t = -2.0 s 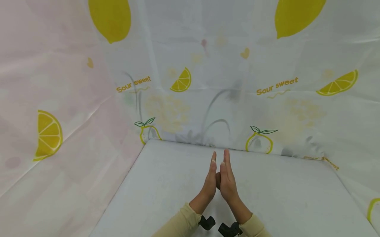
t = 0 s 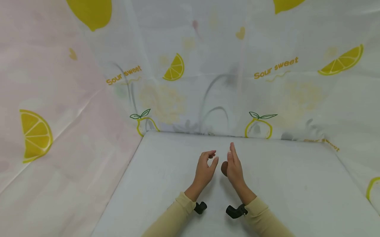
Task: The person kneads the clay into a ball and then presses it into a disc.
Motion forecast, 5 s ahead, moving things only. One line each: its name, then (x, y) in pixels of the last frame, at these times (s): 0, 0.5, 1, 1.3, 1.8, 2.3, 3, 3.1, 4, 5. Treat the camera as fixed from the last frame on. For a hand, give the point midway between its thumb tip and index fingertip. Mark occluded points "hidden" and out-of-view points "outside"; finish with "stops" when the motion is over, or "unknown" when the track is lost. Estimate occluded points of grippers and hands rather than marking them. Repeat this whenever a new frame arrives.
brown clay lump: (225, 169) (230, 171) (233, 173) hidden hidden hidden hidden hidden hidden hidden
left hand: (214, 155) (211, 158) (209, 159) (209, 160) (209, 161) (213, 162) (209, 162) (208, 162) (200, 161) (190, 161)
right hand: (227, 147) (232, 150) (234, 153) (233, 157) (228, 161) stops

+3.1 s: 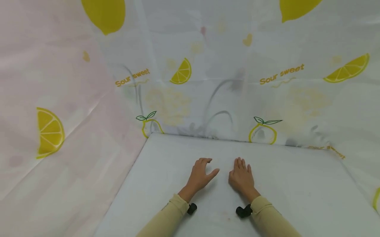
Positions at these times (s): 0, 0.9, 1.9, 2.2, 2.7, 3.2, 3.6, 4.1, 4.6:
left hand: (212, 165) (204, 164) (194, 163) (193, 163) unknown
right hand: (233, 165) (233, 164) (232, 164) (232, 163) (232, 162) (232, 162) (230, 162) (232, 159) (244, 160)

